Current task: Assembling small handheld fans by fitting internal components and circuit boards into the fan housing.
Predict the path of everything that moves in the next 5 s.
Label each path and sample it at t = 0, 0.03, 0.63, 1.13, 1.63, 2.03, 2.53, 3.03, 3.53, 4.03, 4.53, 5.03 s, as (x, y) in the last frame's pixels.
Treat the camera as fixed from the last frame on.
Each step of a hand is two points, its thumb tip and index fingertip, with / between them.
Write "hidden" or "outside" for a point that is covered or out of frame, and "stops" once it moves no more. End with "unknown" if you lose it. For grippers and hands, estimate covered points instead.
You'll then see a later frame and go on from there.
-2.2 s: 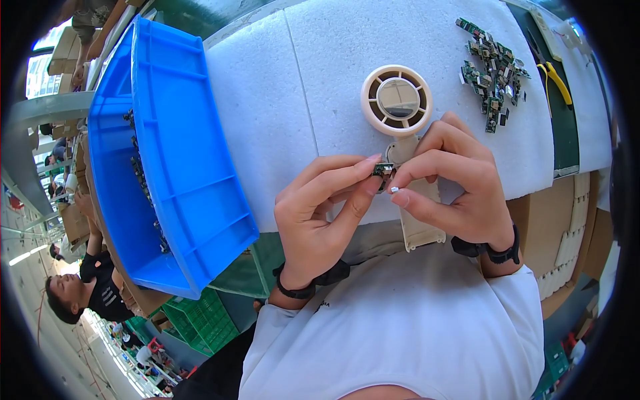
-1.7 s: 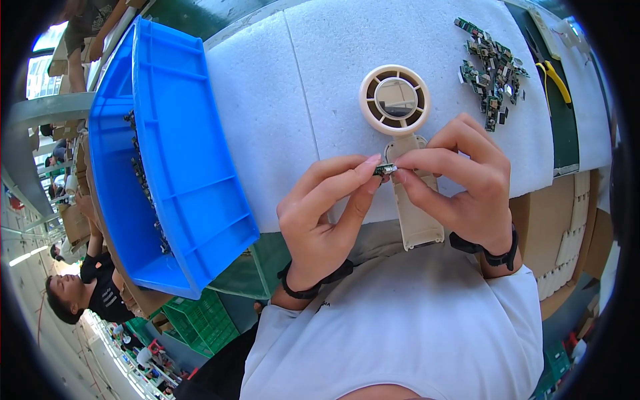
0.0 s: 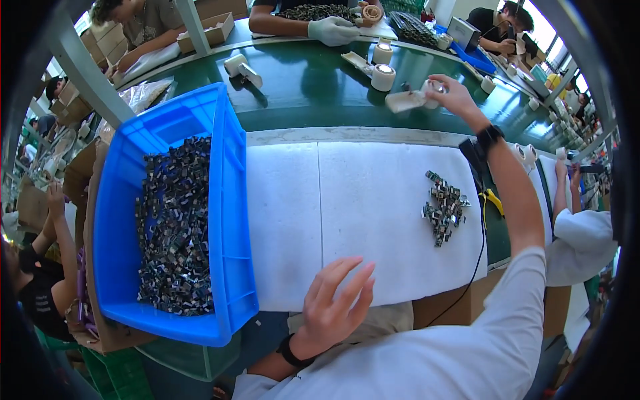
cream handheld fan housing: (420, 97) (422, 96) (258, 98) stops
cream handheld fan housing: (373, 73) (373, 73) (356, 66) (396, 233) (387, 236) (389, 239) (388, 237) (388, 246) (386, 251) (384, 259) (380, 252) (379, 251)
small green circuit board: (405, 87) (410, 85) (326, 83) (242, 94) stops
small green circuit board: hidden hidden (426, 212) (332, 311) (336, 274) (343, 280) (340, 270) (352, 267) (358, 274) (365, 287) (360, 276) (356, 268)
left hand: (366, 279)/(366, 266) (369, 279)/(369, 265) (435, 247)/(438, 222) (336, 302)/(336, 289) (345, 285)/(337, 254) (346, 291)/(345, 259) (340, 281)/(342, 248) (351, 274)/(350, 248) (351, 277)/(359, 258) (353, 293)/(367, 269) (352, 283)/(361, 260) (351, 278)/(357, 258)
right hand: (426, 93)/(429, 81) (425, 91)/(429, 80) (359, 85)/(359, 60) (431, 223)/(409, 201) (384, 270)/(368, 249) (375, 260)/(369, 248) (377, 255)/(369, 245) (380, 267)/(376, 258) (378, 274)/(375, 264) (378, 284)/(378, 271) (375, 278)/(376, 266) (382, 275)/(380, 267)

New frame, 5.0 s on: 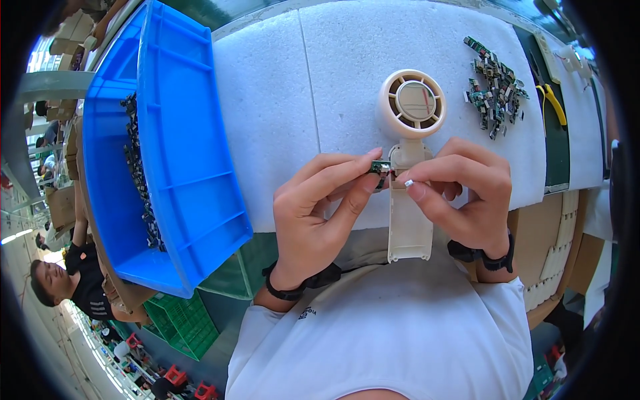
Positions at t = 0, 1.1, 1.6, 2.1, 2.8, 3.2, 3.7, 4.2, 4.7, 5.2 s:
cream handheld fan housing: (411, 146) (406, 149) (402, 154) outside outside stops
cream handheld fan housing: hidden hidden hidden outside outside outside outside outside outside (431, 124)
small green circuit board: (381, 168) (388, 181) (386, 181) outside outside outside outside hidden hidden hidden
small green circuit board: hidden hidden hidden hidden (470, 50) (434, 70) (394, 181) (404, 184) (404, 183) (397, 222)
left hand: (369, 185)/(376, 156) (367, 190)/(375, 169) (364, 189)/(374, 172) (367, 182)/(366, 167) (370, 188)/(383, 173) (380, 183)/(372, 162) (382, 192)/(376, 178) (393, 201)/(397, 191) (394, 197)/(398, 186) (378, 213)/(381, 206)
right hand: (413, 184)/(409, 172) (398, 185)/(395, 172) (413, 167)/(402, 136) outside (481, 56)/(476, 46) (457, 80)/(441, 60) (425, 40)/(407, 23) outside outside (478, 122)/(424, 94)

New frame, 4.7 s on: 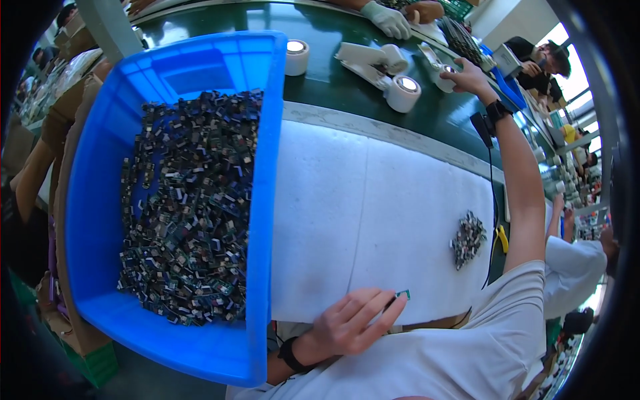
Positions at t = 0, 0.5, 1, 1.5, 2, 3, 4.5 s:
cream handheld fan housing: (441, 71) (422, 256) (422, 252) (417, 259) (413, 262) (409, 270) (405, 273)
small green circuit board: (401, 296) (399, 322) (405, 318) (400, 320) (379, 291) (386, 296) (388, 295)
left hand: (389, 304)/(399, 299) (380, 316)/(395, 313) (383, 316)/(402, 314) (378, 321)/(398, 311) (367, 298)/(376, 281) (372, 302)/(387, 285) (373, 302)/(390, 286)
right hand: (441, 72)/(453, 61) (456, 261)/(434, 242) (414, 286)/(402, 275) (398, 281)/(402, 268) (399, 286)/(397, 275) (396, 300)/(404, 294) (396, 310)/(402, 296)

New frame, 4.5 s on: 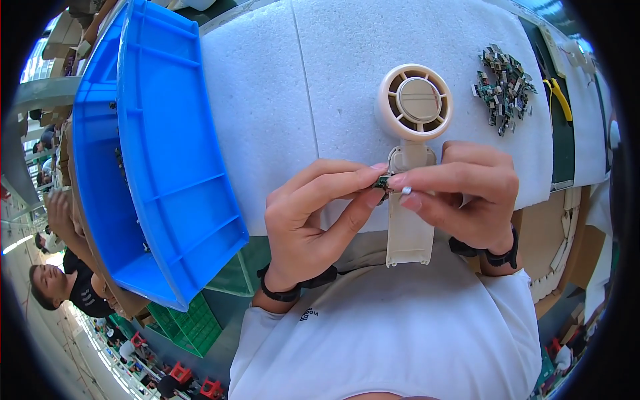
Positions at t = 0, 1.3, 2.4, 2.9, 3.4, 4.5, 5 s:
cream handheld fan housing: (413, 147) (409, 144) (420, 146) (429, 146) (431, 146) (430, 149) (431, 153)
small green circuit board: (383, 183) (387, 184) (410, 190) (422, 186) (424, 188) (420, 191) (421, 200)
left hand: (369, 196)/(377, 168) (368, 194)/(380, 179) (379, 198)/(380, 183) (370, 194)/(386, 185) unknown
right hand: (404, 206)/(402, 183) (408, 194)/(402, 178) (408, 195)/(404, 177) (414, 191)/(395, 166) (412, 195)/(386, 163) (414, 201)/(399, 172) (422, 208)/(409, 183)

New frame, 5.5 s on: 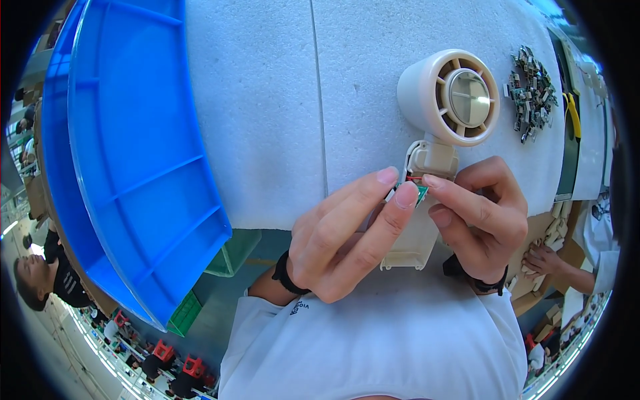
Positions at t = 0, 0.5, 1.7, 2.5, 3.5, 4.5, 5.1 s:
cream handheld fan housing: (437, 146) (442, 147) (472, 27) hidden hidden hidden hidden
cream handheld fan housing: hidden hidden hidden hidden (564, 228) (567, 230) (527, 165)
small green circuit board: (419, 193) (422, 199) hidden outside hidden hidden hidden
small green circuit board: hidden hidden hidden hidden hidden (467, 154) (367, 149)
left hand: (375, 194)/(401, 189) (385, 196)/(409, 193) (393, 195)/(407, 184) (405, 203)/(422, 192) (486, 142)/(493, 107) (452, 172)/(458, 141) (359, 164)/(362, 131)
right hand: (436, 214)/(428, 181) (440, 226)/(430, 185) (481, 31)/outside unknown

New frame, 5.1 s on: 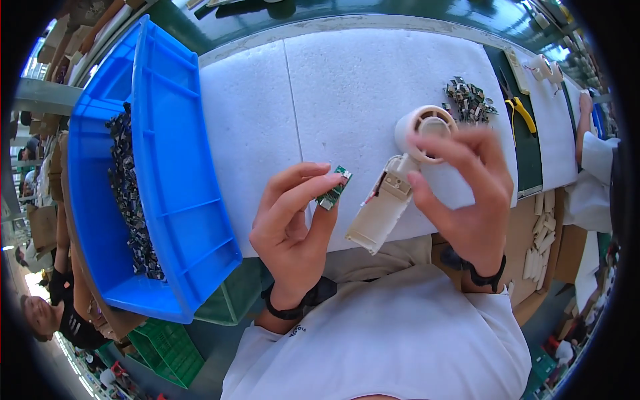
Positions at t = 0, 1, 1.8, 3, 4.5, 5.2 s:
cream handheld fan housing: (408, 164) (411, 161) (411, 149) (417, 159) (418, 157) (423, 169)
small green circuit board: (334, 187) (389, 219) (386, 242) (362, 190) (383, 209) (376, 200)
left hand: (331, 199)/(327, 174) (362, 234)/(373, 226) (364, 246)/(380, 235) (358, 204)/(352, 173) (366, 220)/(380, 196) (360, 214)/(372, 188)
right hand: (426, 182)/(412, 147) (394, 211)/(380, 192) (385, 194)/(384, 180) (395, 198)/(391, 186) (396, 220)/(397, 198) (390, 216)/(397, 200)

